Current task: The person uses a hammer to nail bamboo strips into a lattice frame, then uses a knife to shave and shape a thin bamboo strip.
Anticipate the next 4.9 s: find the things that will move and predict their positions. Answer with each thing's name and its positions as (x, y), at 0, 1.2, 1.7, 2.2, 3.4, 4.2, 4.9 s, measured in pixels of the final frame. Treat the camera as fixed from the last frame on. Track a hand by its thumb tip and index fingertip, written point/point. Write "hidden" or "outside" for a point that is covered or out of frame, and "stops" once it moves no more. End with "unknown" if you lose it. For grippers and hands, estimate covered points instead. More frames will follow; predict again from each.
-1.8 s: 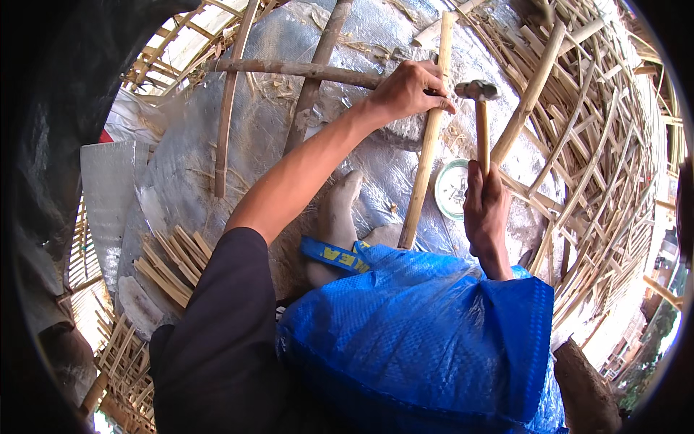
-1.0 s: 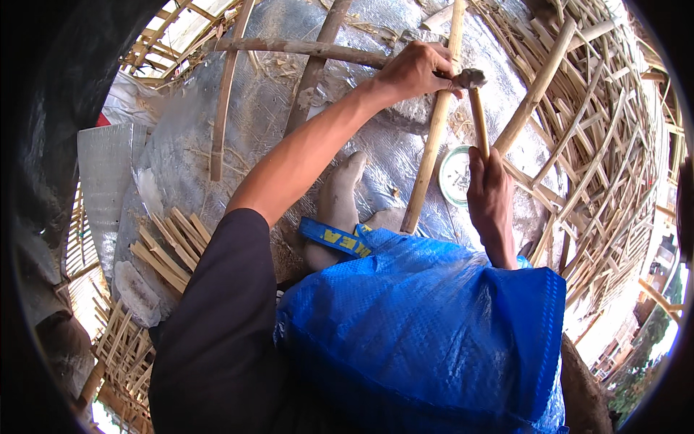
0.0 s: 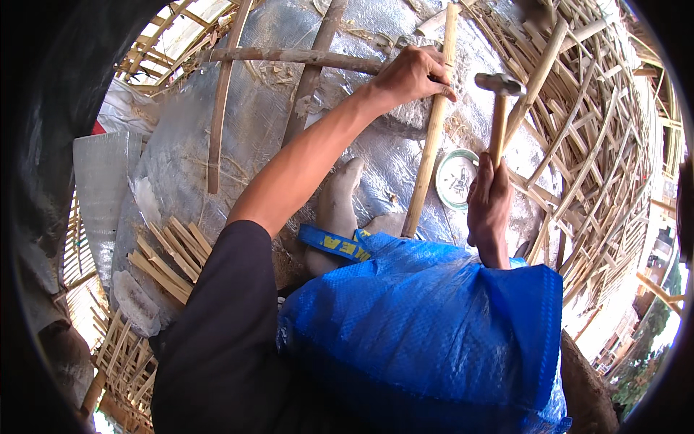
hammer with wooden handle: (498, 124) (504, 104) (484, 111) (495, 107) (519, 103) (491, 89) (496, 90)
bamboo lattice frame: (320, 59) (323, 38) (322, 49) (328, 50) (335, 48) (321, 50) (334, 47)
left hand: (455, 96)/(450, 81) (465, 86)/(456, 72) (463, 90)/(451, 73) (465, 90)/(453, 74) (466, 96)/(457, 79) (365, 19)/(314, 20) (376, 24)/(334, 41)
right hand: (484, 155)/(479, 163) (491, 141)/(483, 150) (477, 143)/(474, 155) (487, 141)/(484, 151) (488, 91)/(495, 120) (467, 81)/(476, 104) (472, 83)/(479, 103)

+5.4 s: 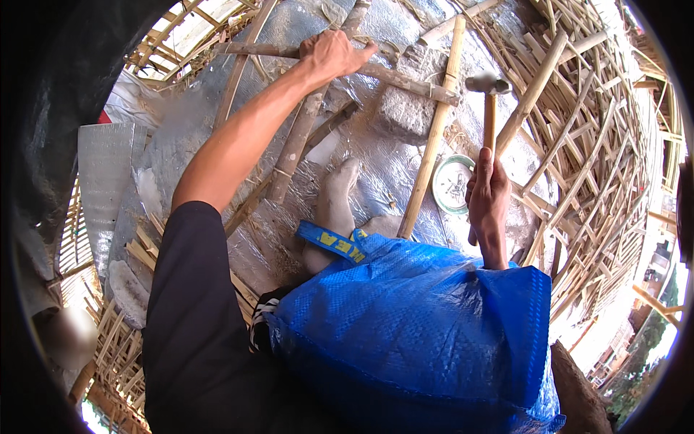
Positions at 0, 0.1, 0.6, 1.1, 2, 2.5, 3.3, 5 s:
hammer with wooden handle: (489, 126) (499, 136) (522, 136) (484, 143) (497, 128) (489, 136) (557, 171) (524, 204)
bamboo lattice frame: (331, 60) (334, 60) (324, 63) (336, 61) (330, 60) (336, 53) (344, 45) hidden
left hand: (376, 49)/(339, 63) (381, 52)/(345, 64) (364, 51)/(328, 65) (380, 60)/(359, 49) (387, 56)/(349, 66) (373, 62)/(357, 58) (378, 24)/(332, 38) unknown
right hand: (486, 151)/(473, 175) (489, 159)/(477, 181) (506, 162)/(488, 175) (493, 162)/(483, 182) (498, 155)/(486, 173) (489, 163)/(478, 184) (546, 189)/(526, 208) (511, 231)/(504, 221)

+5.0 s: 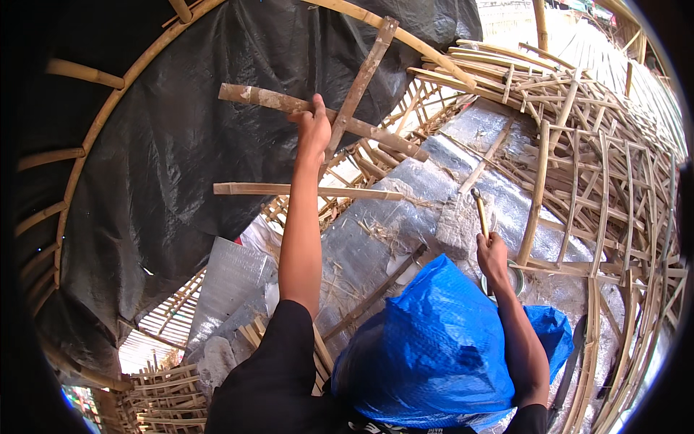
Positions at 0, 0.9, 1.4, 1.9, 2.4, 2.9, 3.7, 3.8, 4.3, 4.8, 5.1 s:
hammer with wooden handle: (483, 220) (479, 204) stops
bamboo lattice frame: (338, 122) (448, 143) (459, 165) (467, 162) (488, 158) (481, 176) (362, 103) (354, 105) (340, 141) (395, 141) (386, 142)
thin flat bamboo strip: hidden hidden hidden hidden hidden hidden hidden hidden (640, 307) (638, 345) (634, 349)
left hand: (319, 97)/(307, 116) (449, 111)/(416, 114) (442, 154)/(423, 181) (450, 147)/(428, 170) (425, 156)/(405, 113) (419, 172)/(435, 135) (343, 139)/(333, 143) (341, 143)/(329, 146) (379, 221)/(366, 225) (405, 229)/(391, 230) (407, 228)/(391, 228)
right hand: (481, 235)/(485, 240) (456, 202)/(468, 211) (480, 224)/(491, 227) (476, 222)/(485, 230) (510, 217)/(518, 219) (515, 219)/(525, 218) (577, 225)/(571, 230) (567, 223)/(563, 228) (628, 288)/(640, 290) (632, 354)/(635, 345) (635, 343)/(632, 344)

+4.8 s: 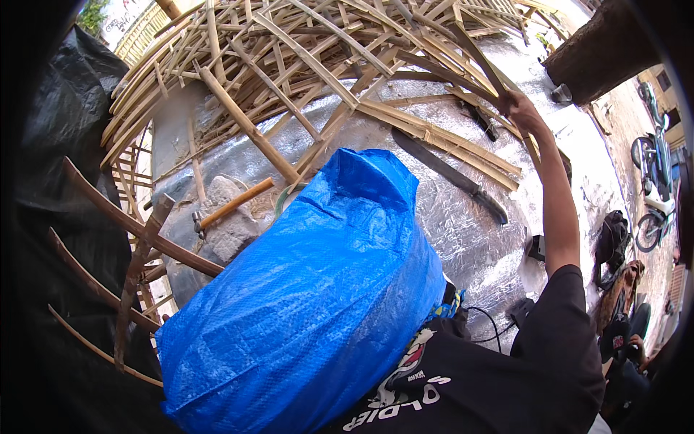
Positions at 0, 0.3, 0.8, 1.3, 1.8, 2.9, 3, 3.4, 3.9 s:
bamboo lattice frame: (128, 298) (127, 310) (158, 307) (186, 283) (190, 278) (157, 367) stops
thin flat bamboo strip: (501, 92) (503, 101) (565, 79) (568, 129) (481, 72) (93, 294) (91, 310) (106, 312) (99, 329)
long dark machete knife: (452, 176) (452, 176) (452, 176) (452, 176) (452, 176) (452, 176) (439, 235) (415, 269) (188, 371)
left hand: (215, 332)/(217, 336) (214, 330)/(214, 334) (218, 311)/(216, 317) (217, 302)/(212, 307) (185, 330)/(183, 322) unknown
right hand: (505, 104)/(497, 96) (498, 97)/(494, 100) (545, 70)/(549, 84) (626, 105)/(582, 76) (579, 87)/(545, 66) (484, 217)/(505, 203) (486, 230)/(512, 213) (461, 265)/(464, 260) (385, 294)/(382, 285)

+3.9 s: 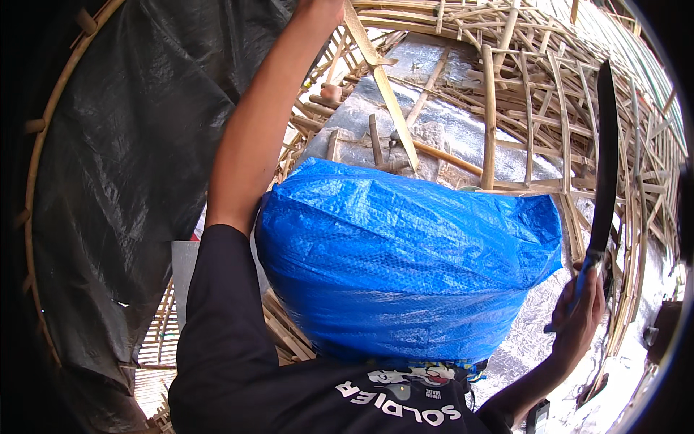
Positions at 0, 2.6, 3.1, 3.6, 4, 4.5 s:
thin flat bamboo strip: (374, 62) hidden hidden (438, 62) (417, 49) (431, 42)
long dark machete knife: (604, 195) (573, 285) stops
right hand: (597, 268)/(581, 270) (598, 359)/(593, 370) (587, 301)/(580, 291) (253, 323)/(257, 316) (278, 309)/(280, 300) (553, 302)/(567, 310)

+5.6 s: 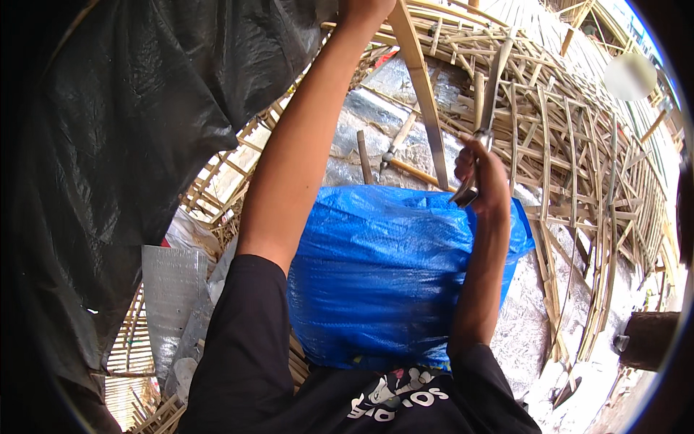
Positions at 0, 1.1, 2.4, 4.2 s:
thin flat bamboo strip: (415, 63) (410, 78) (406, 74) (375, 91)
long dark machete knife: (489, 109) (424, 109) (431, 129) (408, 129)
left hand: outside outside outside outside/(353, 5)
right hand: (458, 137)/(456, 153) (417, 131)/(416, 165) (428, 139)/(416, 162) (399, 156)/(408, 174)

